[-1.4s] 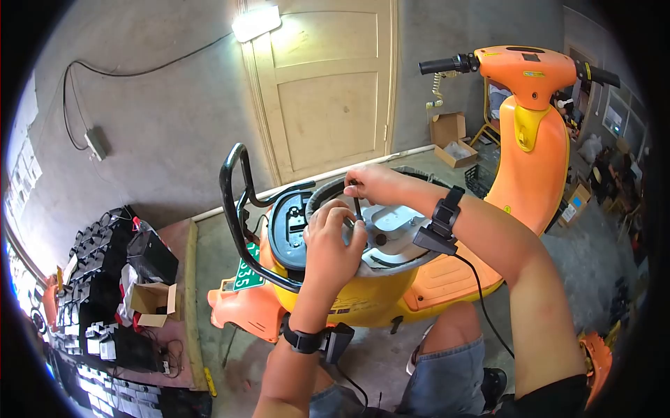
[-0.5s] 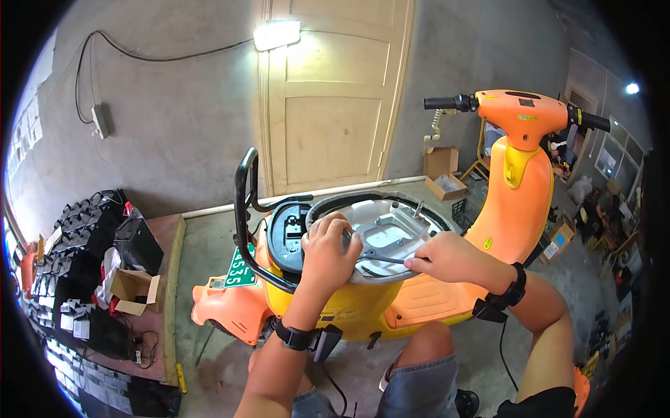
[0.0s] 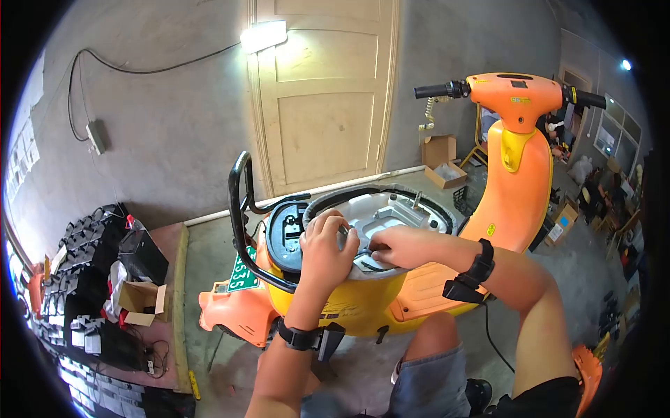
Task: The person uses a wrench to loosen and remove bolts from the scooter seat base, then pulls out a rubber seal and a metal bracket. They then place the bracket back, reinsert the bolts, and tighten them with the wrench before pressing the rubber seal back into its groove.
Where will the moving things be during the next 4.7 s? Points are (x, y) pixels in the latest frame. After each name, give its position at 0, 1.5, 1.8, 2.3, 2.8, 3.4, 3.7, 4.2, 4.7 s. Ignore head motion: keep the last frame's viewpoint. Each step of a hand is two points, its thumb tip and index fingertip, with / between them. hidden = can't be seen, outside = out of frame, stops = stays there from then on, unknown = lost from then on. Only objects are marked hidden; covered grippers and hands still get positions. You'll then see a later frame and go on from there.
dark metal wrench: (374, 252) (348, 226) (344, 223) (357, 228) (362, 240) (364, 239) (364, 236) (371, 237) (369, 239)
scooter seat with grey base: (381, 230) (376, 232) (375, 230) (376, 230) (381, 228) (380, 230) (380, 229) (374, 228) (367, 231)
right hand: (372, 258)/(375, 253) (356, 231)/(358, 231) (355, 230)/(354, 229) (368, 241)/(364, 236) (365, 252)/(356, 233) (362, 237)/(359, 232) (369, 235)/(371, 235) (372, 246)/(368, 232) (371, 242)/(371, 229)

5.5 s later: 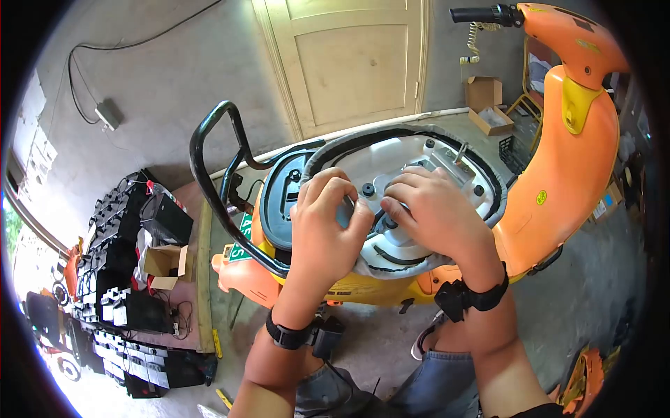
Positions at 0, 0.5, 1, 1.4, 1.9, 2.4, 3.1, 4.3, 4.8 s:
dark metal wrench: (384, 214) (383, 212) (387, 213) (399, 233) (393, 215) (392, 158) (400, 160) (392, 219) (394, 217)
scooter seat with grey base: (404, 199) (398, 198) (400, 201) (404, 202) (409, 198) (383, 203) (381, 201) (406, 195) (403, 194)
left hand: (362, 208)/(354, 200) (360, 205)/(351, 196) (356, 203)/(346, 197) (360, 205)/(350, 198) (357, 199)/(346, 194) (356, 193)/(348, 186) (360, 198)/(349, 186) (363, 203)/(352, 195) (360, 203)/(351, 194)
right hand: (387, 205)/(391, 197) (395, 207)/(395, 197) (397, 221)/(399, 197) (406, 213)/(416, 226) (401, 225)/(401, 214) (398, 172)/(403, 173) (406, 172)/(406, 142) (401, 223)/(390, 214) (408, 213)/(393, 207)

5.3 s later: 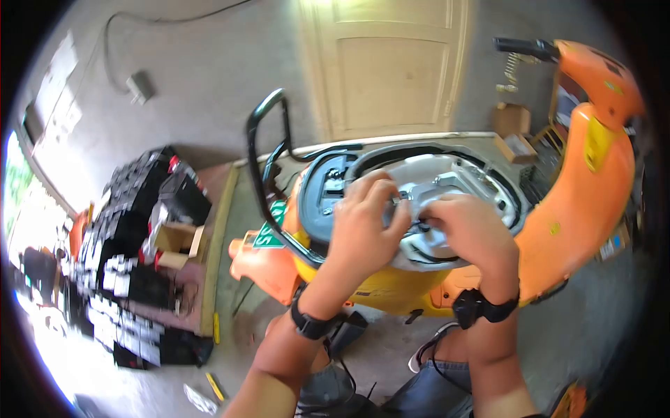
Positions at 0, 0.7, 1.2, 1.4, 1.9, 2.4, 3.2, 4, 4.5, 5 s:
dark metal wrench: (421, 223) (427, 227) (431, 229) (436, 231) (445, 232) (444, 233) (442, 233) (443, 237) (434, 231) (430, 230)
scooter seat with grey base: (435, 205) (427, 203) (427, 205) (430, 206) (440, 208) (441, 208) (435, 208) (443, 208) (450, 208) (450, 208)
right hand: (435, 222)/(427, 218) (428, 227)/(441, 231) (431, 238)/(447, 232) (446, 229)/(466, 224) (465, 216)/(480, 230) (452, 276)/(475, 238) (445, 280)/(455, 224) (448, 279)/(457, 216) (436, 240)/(432, 224) (439, 237)/(436, 231)

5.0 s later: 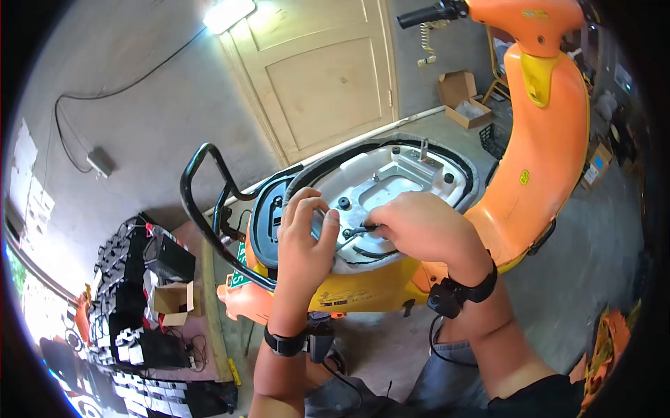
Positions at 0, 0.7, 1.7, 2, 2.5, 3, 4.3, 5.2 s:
dark metal wrench: (371, 228) (370, 222) (351, 211) (353, 215) (344, 201) (349, 210) (358, 216) (360, 220)
right hand: (381, 232)/(378, 226) (387, 220)/(376, 216) (366, 202)/(354, 211) (357, 203)/(352, 209) (353, 204)/(354, 206) (356, 214)/(354, 208) (374, 228)/(347, 209) (374, 229)/(363, 215)

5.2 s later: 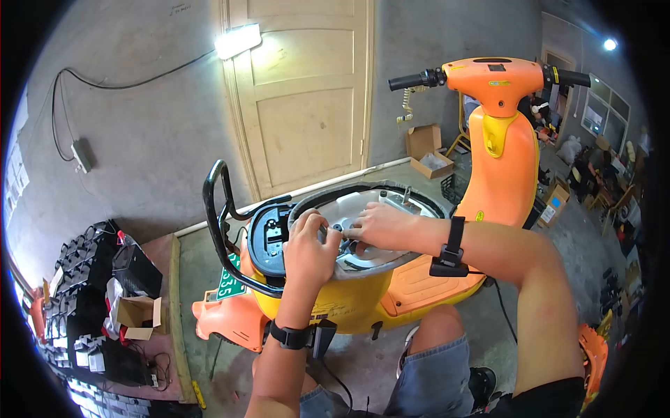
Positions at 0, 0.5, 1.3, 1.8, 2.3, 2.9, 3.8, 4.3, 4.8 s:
scooter seat with grey base: (367, 228) (357, 225) (366, 227) (363, 227) (363, 228) (354, 223) stops
left hand: (334, 230)/(324, 226) (326, 228)/(316, 226) (331, 228)/(322, 224) (332, 228)/(322, 224) (331, 228)/(322, 224) (318, 228)/(309, 226) stops
right hand: (358, 249)/(348, 238) (357, 245)/(352, 230) (356, 237)/(363, 233) (380, 287)/(355, 230) (378, 283)/(369, 235) (352, 280)/(364, 239) (352, 237)/(363, 242) (351, 240)/(365, 242) (358, 237)/(368, 245)

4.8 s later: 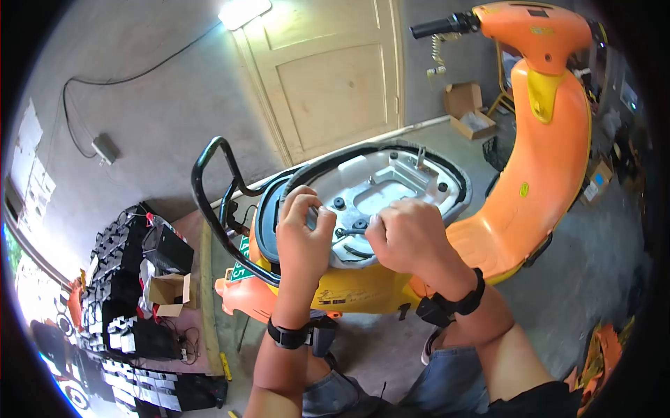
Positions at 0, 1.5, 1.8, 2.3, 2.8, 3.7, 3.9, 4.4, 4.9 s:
scooter seat with grey base: (375, 203) (395, 210) (395, 210) (389, 211) (390, 211) (392, 209) (391, 210) (385, 210) (380, 209)
right hand: (372, 221)/(386, 229) (364, 245)/(382, 242) (370, 244)/(380, 240) (373, 235)/(375, 225) (375, 233)/(377, 231) (372, 232)/(364, 222) (362, 231)/(386, 232) (350, 265)/(378, 222) (357, 252)/(386, 227)

